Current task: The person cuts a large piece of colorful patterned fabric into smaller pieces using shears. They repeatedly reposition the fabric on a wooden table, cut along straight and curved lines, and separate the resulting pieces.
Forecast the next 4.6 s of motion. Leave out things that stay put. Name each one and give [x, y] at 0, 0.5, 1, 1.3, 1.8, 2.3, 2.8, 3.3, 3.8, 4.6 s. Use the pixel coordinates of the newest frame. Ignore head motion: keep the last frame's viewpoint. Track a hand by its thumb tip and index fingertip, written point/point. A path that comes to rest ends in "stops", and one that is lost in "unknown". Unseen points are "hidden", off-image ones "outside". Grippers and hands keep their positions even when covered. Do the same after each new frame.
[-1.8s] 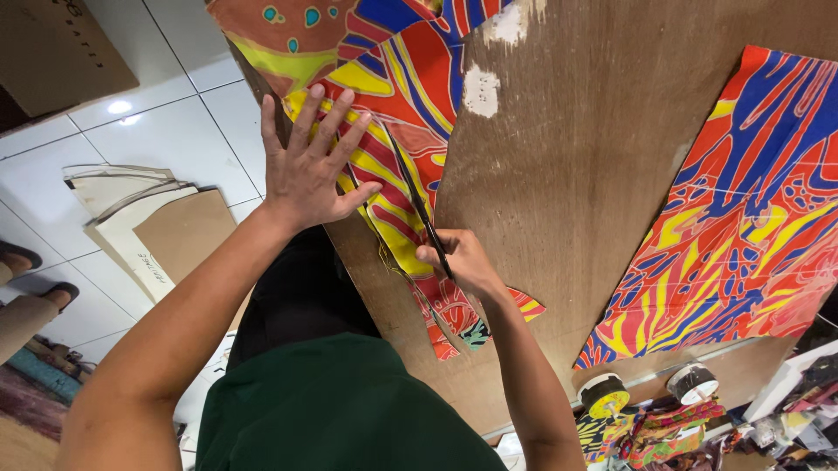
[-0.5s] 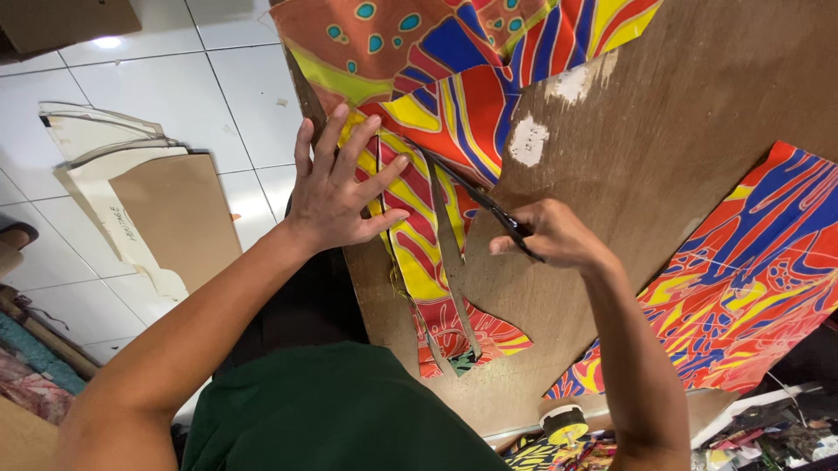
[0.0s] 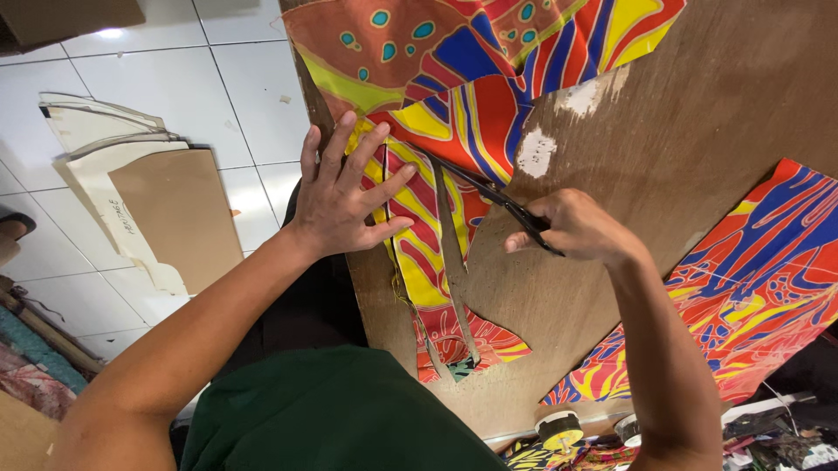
black fabric shears: [505, 203] [515, 184] [543, 217] [536, 256] [530, 199] [518, 169] [516, 170] [514, 168] [527, 163] [494, 146]
left hand: [414, 229]/[412, 174] [414, 231]/[417, 180] [410, 229]/[418, 186] [404, 204]/[418, 185] [400, 203]/[417, 194] [405, 204]/[420, 197] [401, 203]/[417, 191] [404, 208]/[416, 194] [399, 203]/[403, 188] [396, 200]/[401, 190]
right hand: [507, 252]/[551, 246] [526, 241]/[579, 223] [554, 264]/[571, 256] [535, 306]/[555, 302] [536, 247]/[572, 232] [534, 224]/[571, 201] [536, 225]/[573, 204] [533, 219]/[568, 200] [541, 219]/[572, 198] [524, 203]/[544, 166]

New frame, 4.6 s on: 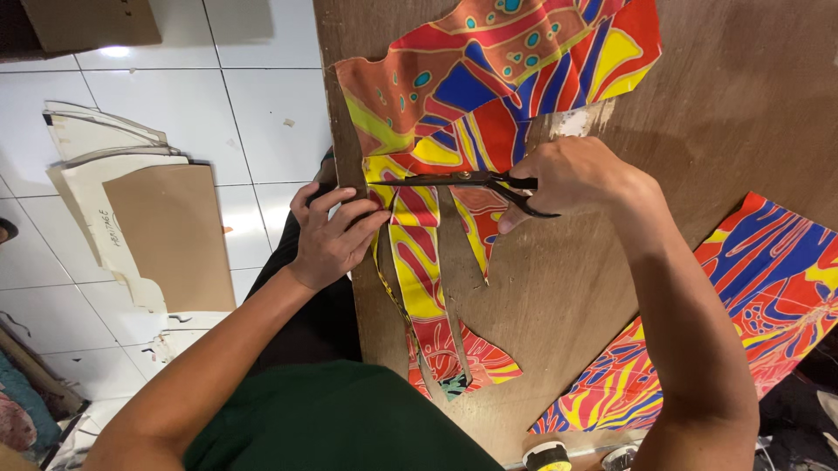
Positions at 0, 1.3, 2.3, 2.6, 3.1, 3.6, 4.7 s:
black fabric shears: [477, 179] [533, 219] [607, 226] stops
brown dotted patterned fabric piece: [474, 85] [474, 85] [474, 85] [474, 85] [474, 85] [474, 85] outside
curved yellow and red fabric strip: [423, 288] [423, 288] [423, 288] [423, 288] [423, 288] [429, 155] [474, 330]
thin yellow fabric trimming: [380, 268] [380, 268] [554, 295] [609, 316] [425, 305] outside hidden
red patterned fabric scrap: [490, 361] [490, 361] [548, 330] [612, 364] [453, 406] hidden hidden
left hand: [381, 225]/[387, 216] [357, 190]/[360, 121] [527, 287]/[537, 287] [562, 280]/[576, 292] [416, 251]/[428, 244] unknown
right hand: [503, 234]/[523, 199] [543, 281]/[576, 255] [567, 301]/[568, 303] [475, 316]/[482, 317] [416, 326]/[433, 331] [476, 269]/[494, 284] [547, 352]/[571, 364]

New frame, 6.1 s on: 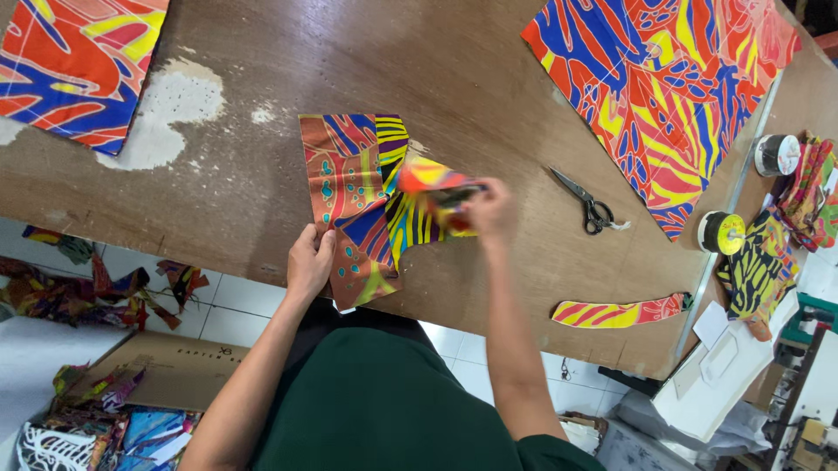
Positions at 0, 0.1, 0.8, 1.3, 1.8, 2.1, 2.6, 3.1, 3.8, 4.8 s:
black fabric shears: [585, 200] [585, 200] [585, 200] [585, 200] [585, 200] [585, 200] [585, 200] [587, 215] [544, 298] [417, 281]
bunch of multicolored fabric scraps: [443, 190] [495, 203] [439, 187] [439, 196] [537, 240] [535, 250] stops
left hand: [332, 231]/[330, 237] [336, 232]/[333, 234] [346, 251]/[339, 235] [355, 254]/[344, 235] [347, 263]/[326, 255] [373, 200]/[365, 166] [396, 240]/[391, 204] [397, 249]/[394, 213] [388, 248]/[386, 212] [387, 246]/[386, 211]
right hand: [482, 194]/[476, 188] [540, 194]/[539, 191] [438, 206]/[449, 203] [407, 219]/[412, 215] [552, 266]/[547, 258] [582, 256]/[588, 250] [596, 251]/[609, 231] [573, 243]/[592, 229] [559, 282]/[537, 291] [410, 297]/[417, 313]

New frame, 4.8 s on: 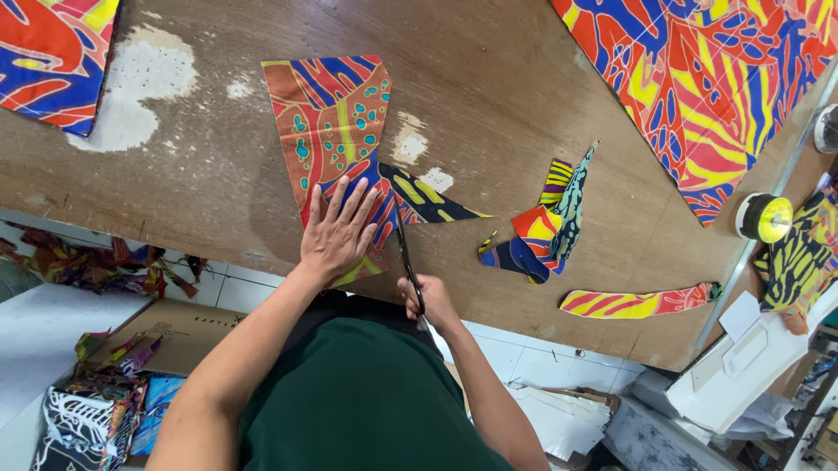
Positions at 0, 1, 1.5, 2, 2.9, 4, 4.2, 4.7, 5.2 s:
black fabric shears: [407, 262] [553, 247] [611, 260] [598, 216] [531, 229] [233, 97] [214, 85] [162, 70] [152, 62]
bunch of multicolored fabric scraps: [542, 229] [542, 229] [567, 237] [353, 323] hidden hidden hidden hidden hidden
black and yellow pointed fabric scrap: [429, 200] [492, 212] [555, 253] [327, 343] hidden hidden hidden hidden hidden
red and blue patterned fabric panel: [52, 59] [52, 59] [52, 59] [52, 59] outside [123, 8] [140, 4] stops
left hand: [375, 225]/[373, 187] [493, 224]/[490, 180] [538, 268]/[552, 264] [306, 370]/[306, 360] [106, 106]/[86, 80] [235, 19]/outside [175, 4]/outside [174, 23]/outside [175, 25]/outside
right hand: [399, 279]/[408, 295] [517, 268]/[512, 274] [579, 275]/[567, 281] [558, 228]/[587, 240] [516, 240]/[544, 236] [305, 176]/[311, 189] [278, 161]/[288, 178] [227, 155]/[244, 179] [210, 150]/[231, 174]

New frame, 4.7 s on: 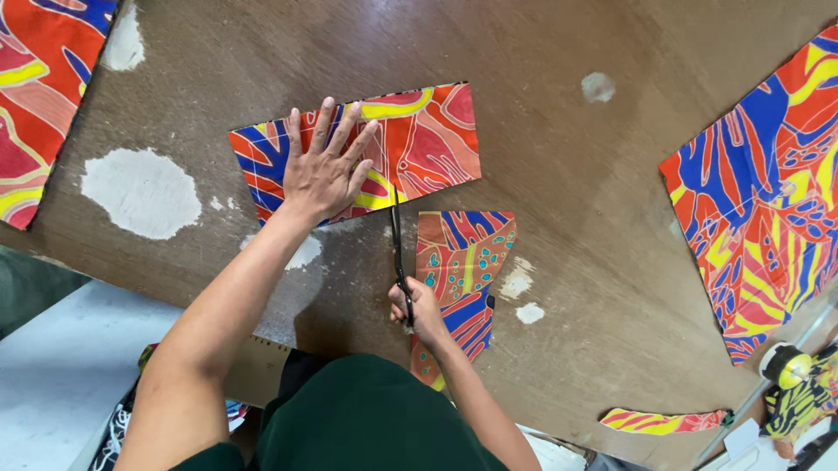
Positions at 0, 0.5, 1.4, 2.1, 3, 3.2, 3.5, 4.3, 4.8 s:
black fabric shears: [398, 259] [391, 249] [415, 226] [411, 202] [395, 176] [442, 165] [453, 229] [406, 312] [390, 295]
red and blue patterned fabric panel: [356, 154] [356, 154] [356, 154] [356, 154] [356, 154] [356, 154] [309, 192] [304, 195] [306, 212]
pink and red square fabric piece: hidden hidden hidden hidden hidden [474, 137] [459, 126] stops
left hand: [370, 164]/[374, 123] [366, 162]/[372, 122] [365, 162]/[354, 113] [364, 163]/[348, 111] [366, 165]/[345, 112] [370, 169]/[352, 113] [355, 271]/[383, 246] [327, 261]/[325, 254] [331, 205]/[323, 165]
right hand: [392, 285]/[393, 296] [377, 277]/[382, 289] [417, 258]/[422, 270] [413, 238]/[432, 253] [389, 209]/[407, 223] [424, 204]/[448, 218] [435, 266]/[466, 278] [407, 351]/[414, 352] [389, 327]/[397, 338]

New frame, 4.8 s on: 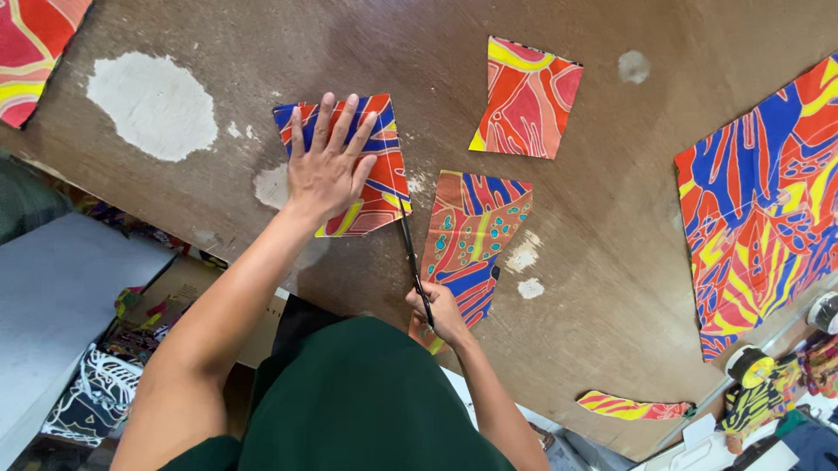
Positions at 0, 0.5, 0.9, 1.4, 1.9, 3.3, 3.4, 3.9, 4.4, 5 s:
black fabric shears: [412, 262] [413, 258] [407, 236] [403, 219] [400, 199] [417, 292] [407, 289] [400, 263] [404, 268] [392, 244]
red and blue patterned fabric panel: [347, 164] [347, 164] [347, 164] [347, 164] [347, 164] [315, 209] stops
left hand: [373, 158]/[373, 114] [372, 155]/[371, 108] [369, 154]/[369, 108] [370, 154]/[366, 106] [369, 154]/[361, 105] [336, 254]/[331, 244] [339, 255]/[332, 240] [342, 205]/[340, 166] stops
right hand: [408, 292]/[413, 305] [406, 294]/[418, 306] [398, 270]/[408, 284] [393, 252]/[407, 270] [389, 227]/[397, 245] [415, 329]/[426, 331] [409, 323]/[418, 327] [397, 297]/[413, 305] [399, 301]/[416, 310] [389, 284]/[405, 293]

